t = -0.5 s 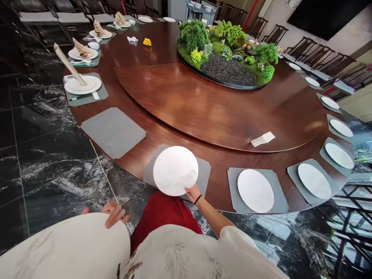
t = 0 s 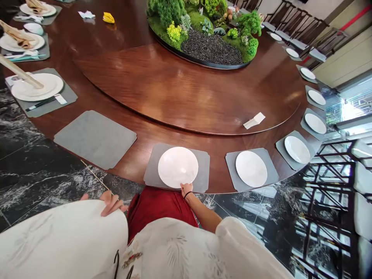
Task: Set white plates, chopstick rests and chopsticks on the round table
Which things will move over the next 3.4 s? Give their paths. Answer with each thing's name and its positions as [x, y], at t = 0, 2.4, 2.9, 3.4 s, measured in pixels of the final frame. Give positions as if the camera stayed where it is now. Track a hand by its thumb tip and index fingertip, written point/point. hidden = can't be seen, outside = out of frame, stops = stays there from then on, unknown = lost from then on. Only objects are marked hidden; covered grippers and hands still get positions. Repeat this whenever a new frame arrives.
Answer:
white marbled dinner plate: [178, 167] [167, 156] stops
white marbled dinner plate: [64, 242] outside [74, 126] [96, 136]
left hand: [86, 197]/[102, 205] outside [31, 131]/[45, 132] [74, 150]/[81, 149]
right hand: [180, 181]/[182, 176] [11, 179]/[18, 178] [91, 117]/[97, 115] [109, 123]/[111, 119]

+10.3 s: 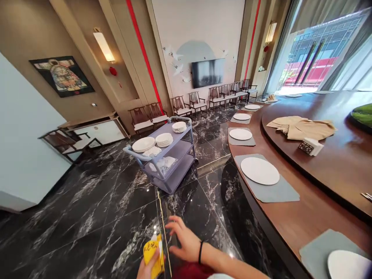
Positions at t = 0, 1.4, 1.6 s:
yellow wipes packet: [153, 254] [158, 135] [158, 135]
stack of small white plates: [179, 126] [180, 113] [180, 115]
left hand: [159, 247]/[159, 248] [174, 126]/[174, 128] [177, 127]/[177, 129]
right hand: [171, 254]/[164, 228] [186, 125]/[188, 125] [184, 124]/[187, 126]

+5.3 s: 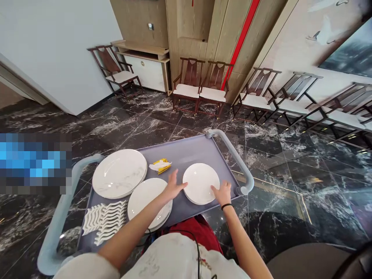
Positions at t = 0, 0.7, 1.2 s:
stack of medium white plates: [149, 204] [145, 206] [140, 210]
left hand: [184, 183]/[179, 172] [128, 217]/[123, 212] [125, 222]/[123, 217]

